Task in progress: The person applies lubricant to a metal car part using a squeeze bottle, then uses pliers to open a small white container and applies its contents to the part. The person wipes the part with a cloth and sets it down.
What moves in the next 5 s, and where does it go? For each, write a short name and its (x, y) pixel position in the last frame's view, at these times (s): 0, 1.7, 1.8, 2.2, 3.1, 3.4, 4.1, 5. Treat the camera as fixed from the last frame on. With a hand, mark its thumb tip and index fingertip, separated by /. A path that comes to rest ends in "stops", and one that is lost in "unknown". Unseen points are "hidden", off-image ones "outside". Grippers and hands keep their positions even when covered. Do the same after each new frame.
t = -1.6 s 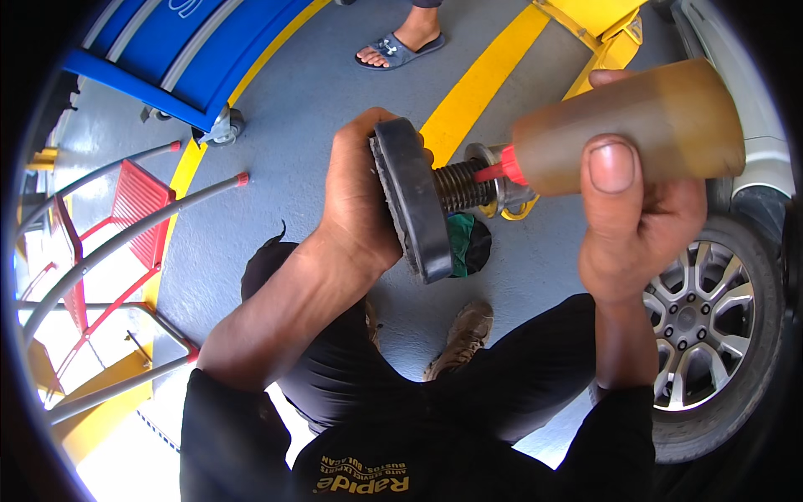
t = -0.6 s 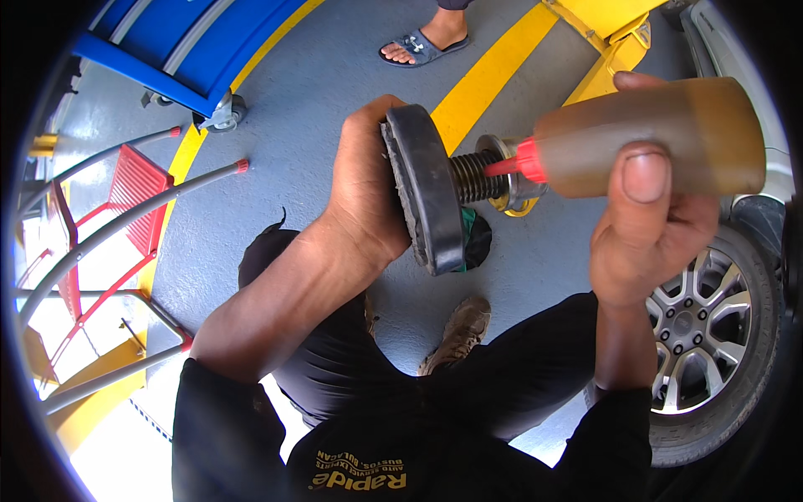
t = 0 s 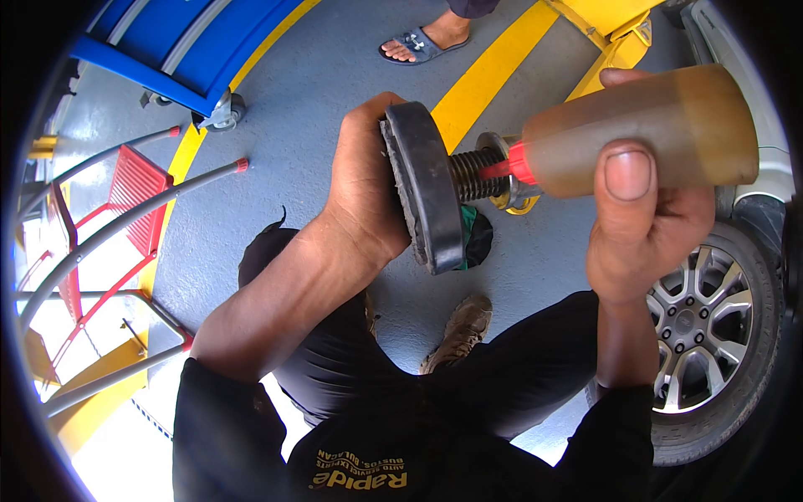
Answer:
round black lift pad with threaded metal shaft: (445, 182) (428, 156) (429, 154) (397, 156) (380, 138) (380, 151) (437, 213) (440, 183)
oil squeeze bottle with red nozzle: (634, 134) (504, 115) (506, 118) (485, 155) (491, 162) stops
left hand: (404, 94)/(426, 116) (396, 89)/(397, 107) (390, 90)/(390, 108) (347, 92)/(349, 112) (328, 61)/(323, 95) (345, 62)/(336, 99) (435, 97)/(419, 147) (414, 87)/(404, 121)
right hand: (614, 171)/(618, 96) (521, 93)/(508, 97) (515, 101)/(503, 103) (499, 145)/(489, 145) (486, 1)/(461, 16) (469, 136)/(487, 62) (490, 254)/(536, 214) (543, 164)/(555, 109)

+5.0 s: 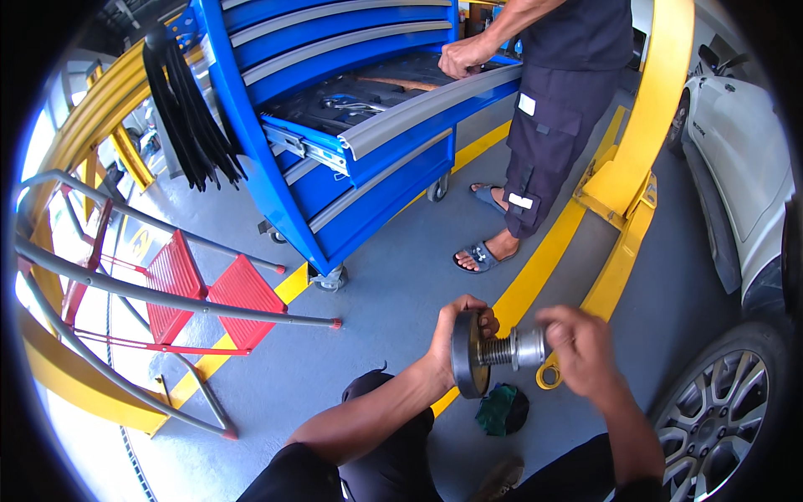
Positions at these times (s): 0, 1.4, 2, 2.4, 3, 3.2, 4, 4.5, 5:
round black lift pad with threaded metal shaft: (489, 351) (457, 311) (463, 316) (459, 314) (483, 345) (482, 354) (479, 350) (473, 346) (464, 318)
left hand: (479, 299)/(472, 318) (420, 289)/(433, 294) (424, 290)/(439, 294) (425, 289)/(439, 293) (473, 293)/(469, 315) (481, 294)/(474, 321) (478, 293)/(469, 319) (470, 288)/(463, 313) (450, 279)/(453, 297)
right hand: (538, 335)/(548, 306) (334, 120)/(372, 80) (437, 72)/(439, 39) (438, 80)/(436, 50) (519, 368)/(526, 320) (514, 377)/(530, 338) (517, 355)/(522, 354) (512, 357)/(522, 343) (556, 77)/(509, 25)

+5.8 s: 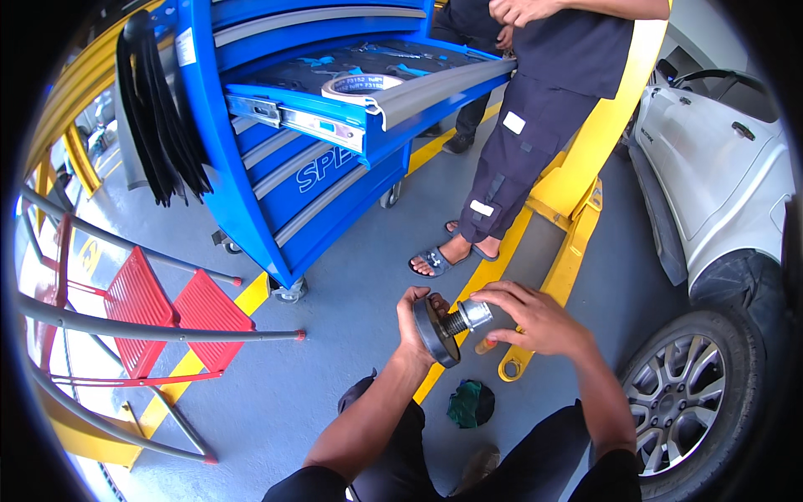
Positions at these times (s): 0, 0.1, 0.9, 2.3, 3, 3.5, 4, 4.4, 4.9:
round black lift pad with threaded metal shaft: (448, 328) (450, 331) (465, 347) (464, 341) (461, 348) (465, 344) (441, 334) (452, 337) (458, 336)
left hand: (424, 286)/(427, 305) (427, 288)/(429, 309) (452, 298)/(452, 320) (449, 294)/(450, 317) (448, 295)/(449, 320) (449, 295)/(449, 318) (429, 293)/(434, 310) (432, 293)/(435, 313) (445, 295)/(445, 313)
right hand: (495, 338)/(481, 292) (488, 342)/(482, 305) (496, 343)/(500, 331) (493, 350)/(496, 328) (485, 361)/(489, 330) (490, 353)/(494, 335) (553, 173)/(532, 130) (499, 345)/(493, 298) (545, 104)/(536, 75)

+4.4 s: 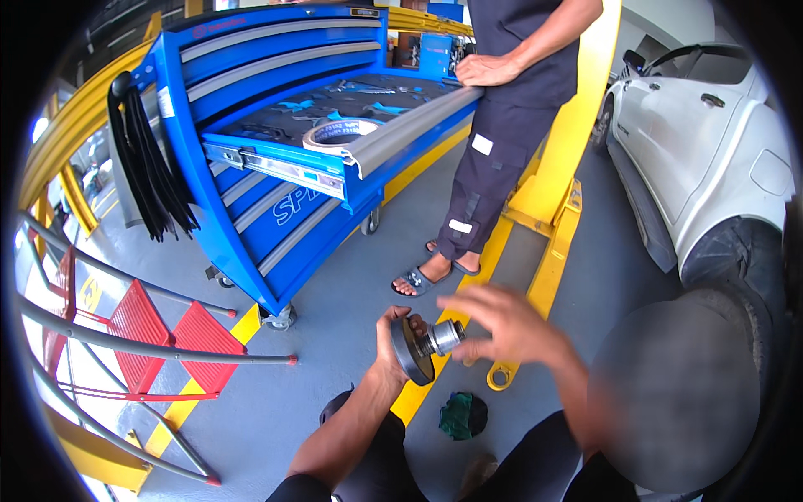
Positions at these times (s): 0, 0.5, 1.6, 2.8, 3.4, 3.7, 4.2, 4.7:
round black lift pad with threaded metal shaft: (423, 345) (429, 343) (431, 353) (430, 351) (429, 350) (432, 359) (429, 354) (430, 353)
left hand: (400, 305)/(404, 323) (413, 305)/(414, 323) (414, 305)/(417, 328) (409, 306)/(412, 328) (407, 307)/(411, 328) (418, 306)/(420, 331) (410, 303)/(414, 329) (411, 305)/(414, 329)
right hand: (454, 344)/(443, 299) (482, 109)/(472, 84) (452, 341)/(458, 338) (449, 366)/(449, 330) (450, 368)/(445, 330) (447, 363)/(453, 339) stops

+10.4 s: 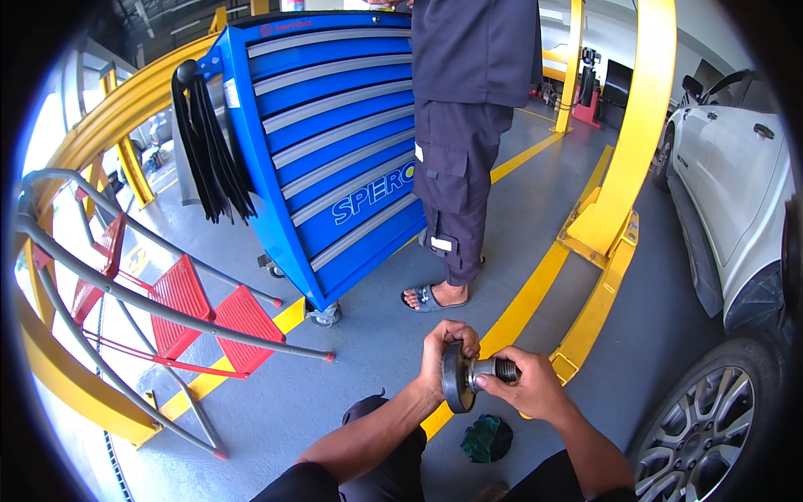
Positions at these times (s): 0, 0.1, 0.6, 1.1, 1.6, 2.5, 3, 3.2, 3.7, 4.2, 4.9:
round black lift pad with threaded metal shaft: (470, 374) (471, 374) (470, 374) (469, 376) (470, 376) (471, 377) (473, 379) (468, 388) (525, 455) (534, 475) (527, 451)
left hand: (458, 322)/(460, 349) (459, 323)/(460, 349) (458, 322)/(460, 349) (459, 325)/(462, 350) (459, 326)/(462, 350) (461, 326)/(463, 351) (469, 327)/(473, 351) (442, 294)/(457, 297) (347, 9)/(351, 21) (422, 8)/(441, 14) (541, 293)/(547, 298)
right hand: (479, 382)/(495, 368) (480, 381)/(494, 368) (479, 382)/(495, 368) (478, 384)/(495, 369) (479, 384)/(495, 367) (483, 385)/(493, 365) (480, 378)/(481, 383) (471, 392)/(481, 387) (525, 460)/(538, 445) (529, 478)/(546, 473) (534, 337)/(532, 289)

